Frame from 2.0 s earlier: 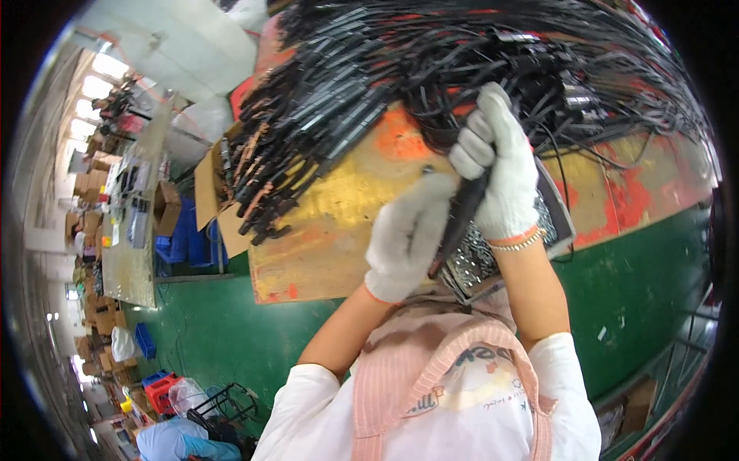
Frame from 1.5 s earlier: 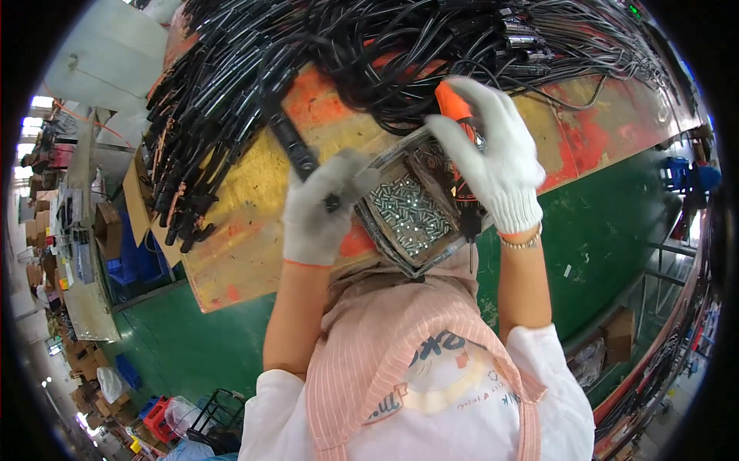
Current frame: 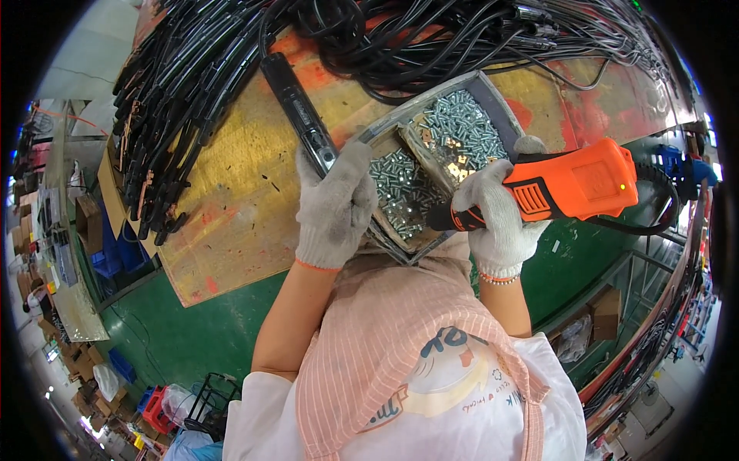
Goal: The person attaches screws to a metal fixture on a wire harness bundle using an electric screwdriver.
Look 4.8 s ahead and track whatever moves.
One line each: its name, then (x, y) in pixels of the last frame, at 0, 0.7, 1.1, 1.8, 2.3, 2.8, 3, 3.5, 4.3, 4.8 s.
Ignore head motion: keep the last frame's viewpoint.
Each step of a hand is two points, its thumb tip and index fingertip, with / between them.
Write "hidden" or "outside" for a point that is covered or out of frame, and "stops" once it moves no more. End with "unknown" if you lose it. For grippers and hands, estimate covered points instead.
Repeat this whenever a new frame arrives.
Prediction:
orange and black electric screwdriver: (543, 190) (575, 204) (597, 207) (588, 217) (580, 230) (588, 218) (585, 219) (573, 229) (608, 218) (599, 210)
black electrode holder with cable: (307, 124) (307, 123) (318, 120) (319, 126) (318, 127) (322, 127) (324, 124) (331, 125) (316, 126) (321, 125)
left hand: (358, 145)/(358, 158) (361, 142)/(340, 147) (330, 157)/(338, 145) (299, 164)/(370, 173) (314, 160)/(352, 158) (327, 155)/(382, 173) (328, 152)/(385, 177) (333, 158)/(349, 153) (353, 152)/(350, 150) (392, 169)/(349, 135)
right hand: (482, 179)/(513, 139) (551, 187)/(579, 146) (587, 192)/(607, 147) (576, 200)/(612, 125) (563, 193)/(609, 149) (594, 194)/(650, 149) (591, 208)/(673, 167) (521, 209)/(631, 133) (600, 192)/(625, 162) (589, 172)/(622, 177)

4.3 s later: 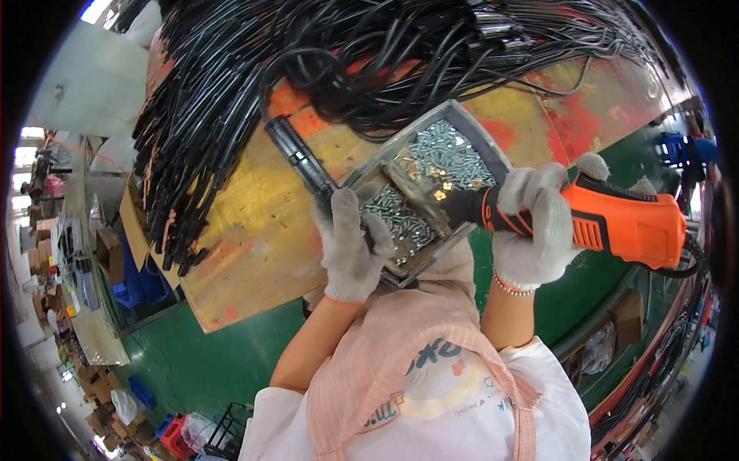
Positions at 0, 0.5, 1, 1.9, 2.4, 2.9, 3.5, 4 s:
orange and black electric screwdriver: (577, 219) (584, 208) (556, 188) (584, 195) (520, 151) (514, 156) (471, 197) (380, 170)
black electrode holder with cable: (309, 171) (313, 170) (316, 168) (315, 168) (323, 166) (322, 165) (328, 165) (341, 166)
left hand: (341, 192)/(342, 189) (377, 203)/(339, 176) (375, 200)/(345, 176) (380, 199)/(345, 177) (383, 201)/(349, 178) (382, 200)/(350, 178) (382, 196)/(346, 181) (387, 206)/(354, 182)
right hand: (556, 195)/(587, 159) (558, 177)/(598, 175) (518, 162)/(562, 153) (582, 169)/(596, 167) (531, 127)/(536, 110) (526, 135)/(539, 103) (542, 151)/(522, 147) (403, 151)/(476, 140)

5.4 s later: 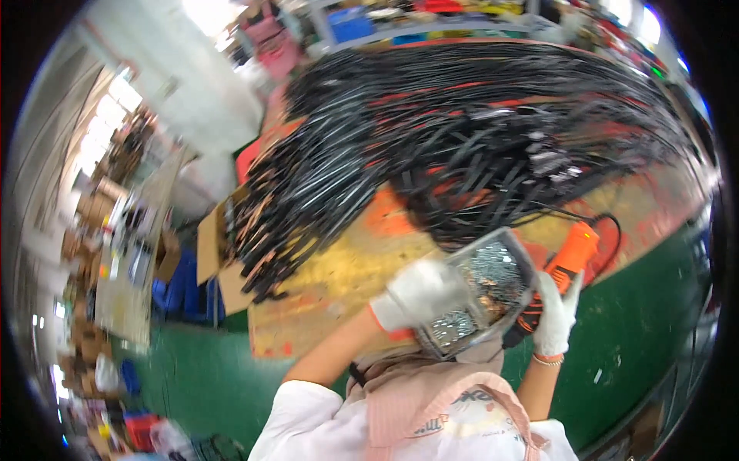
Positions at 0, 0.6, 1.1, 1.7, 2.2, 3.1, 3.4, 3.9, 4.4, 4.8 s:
orange and black electric screwdriver: (558, 280) (402, 288) (399, 287) (399, 287) (399, 287) (399, 287) (399, 287) (399, 287) (399, 287) (448, 274)
black electrode holder with cable: hidden hidden hidden hidden hidden (332, 274) (333, 277) (382, 254) (326, 268) (335, 266)
left hand: (456, 299)/(459, 286) (403, 353)/(399, 343) (286, 311)/(282, 302) (299, 316)/(290, 310) (299, 256)/(299, 257) (307, 297)/(307, 290) (312, 284)/(330, 276) (382, 280)/(355, 254) (354, 279)/(349, 270) (355, 284)/(357, 274)
right hand: (542, 275)/(563, 257) (408, 294)/(422, 238) (370, 244)/(351, 216) (372, 207)/(354, 194) (380, 202)/(367, 185) (349, 270)/(324, 264) (344, 277)/(319, 256) (374, 181)/(371, 183) (399, 283)/(411, 240) (435, 300)/(454, 263)

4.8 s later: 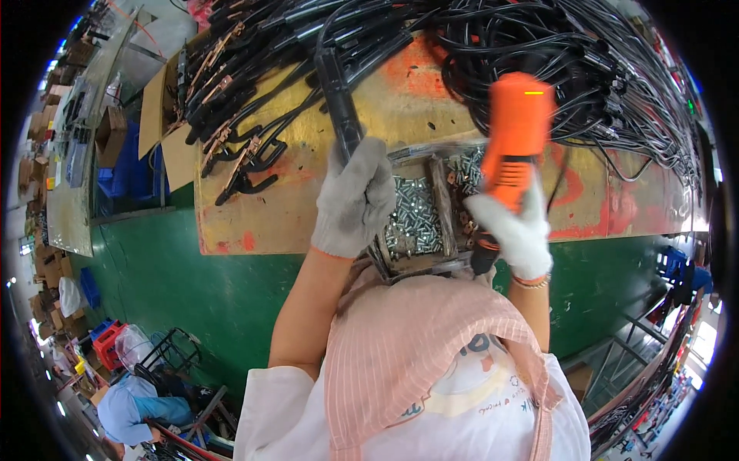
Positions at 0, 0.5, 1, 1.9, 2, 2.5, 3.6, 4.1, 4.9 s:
orange and black electric screwdriver: (509, 173) (563, 206) (536, 199) (579, 202) (584, 206) (590, 183) (555, 180) (574, 166) (608, 211)
black electrode holder with cable: (344, 118) (350, 116) (352, 113) (360, 115) (364, 115) (363, 120) (363, 114) (361, 118) (351, 109)
left hand: (374, 150)/(375, 134) (387, 150)/(378, 124) (396, 153)/(382, 128) (410, 149)/(385, 139) (412, 148)/(391, 147) (327, 143)/(403, 180) (333, 137)/(396, 154) (341, 136)/(389, 165) (382, 158)/(380, 127)
right hand: (483, 201)/(510, 159) (536, 182)/(565, 141) (489, 182)/(509, 165) (568, 195)/(569, 146) (579, 199)/(577, 144) (596, 177)/(621, 122) (528, 160)/(537, 144) (459, 146)/(458, 125) (585, 181)/(608, 171)

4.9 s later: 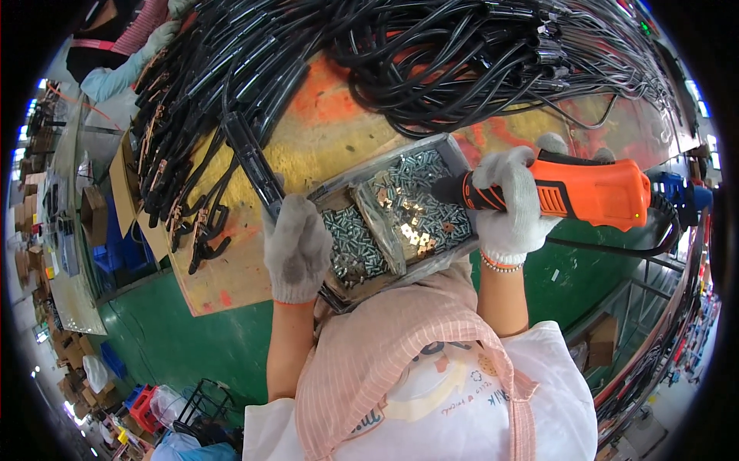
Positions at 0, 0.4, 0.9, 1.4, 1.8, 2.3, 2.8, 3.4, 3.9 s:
orange and black electric screwdriver: (548, 190) (534, 186) (569, 190) (497, 139) (375, 145) (381, 162) (431, 129) (628, 259) (612, 220)
black electrode holder with cable: (256, 171) (258, 168) (265, 167) (272, 165) (279, 160) (295, 155) (297, 159) (237, 115) hidden
left hand: (298, 205)/(289, 175) (297, 203)/(289, 171) (315, 198)/(302, 191) (323, 198)/(305, 180) (329, 199)/(306, 181) (338, 197)/(307, 180) (337, 203)/(310, 182) (309, 190)/(301, 179) unknown
right hand: (511, 163)/(543, 139) (494, 163)/(523, 136) (557, 167)/(560, 138) (519, 102)/(511, 43) (374, 116)/(401, 33) (393, 142)/(351, 79) (455, 108)/(404, 91) (622, 232)/(661, 234) (599, 205)/(620, 198)

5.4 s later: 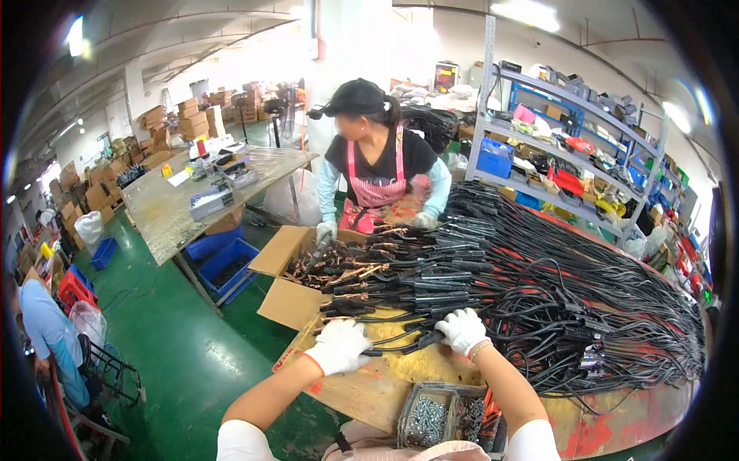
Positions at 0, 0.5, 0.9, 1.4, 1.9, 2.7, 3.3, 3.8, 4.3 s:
orange and black electric screwdriver: (492, 413) (492, 413) (492, 413) hidden hidden (500, 385) (533, 403) (509, 385) (490, 372)
black electrode holder with cable: (427, 340) (403, 355) (414, 339) (457, 366) (466, 365) (423, 361) (431, 352) (424, 350) (426, 348)
left hand: (372, 357)/(367, 345) (401, 347)/(397, 338) (395, 336)/(414, 360) (449, 349)/(448, 326) (455, 358)/(462, 345) (439, 377)/(437, 373) (432, 373)/(442, 368) (424, 371)/(434, 360) (427, 374)/(436, 360)
right hand: (447, 334)/(443, 329) (414, 363)/(404, 345) (432, 348)/(434, 324) (495, 309)/(491, 322) (494, 306)/(495, 320) (484, 396)/(499, 373) (522, 407)/(537, 391) (503, 383)/(512, 377) (480, 369)/(502, 356)

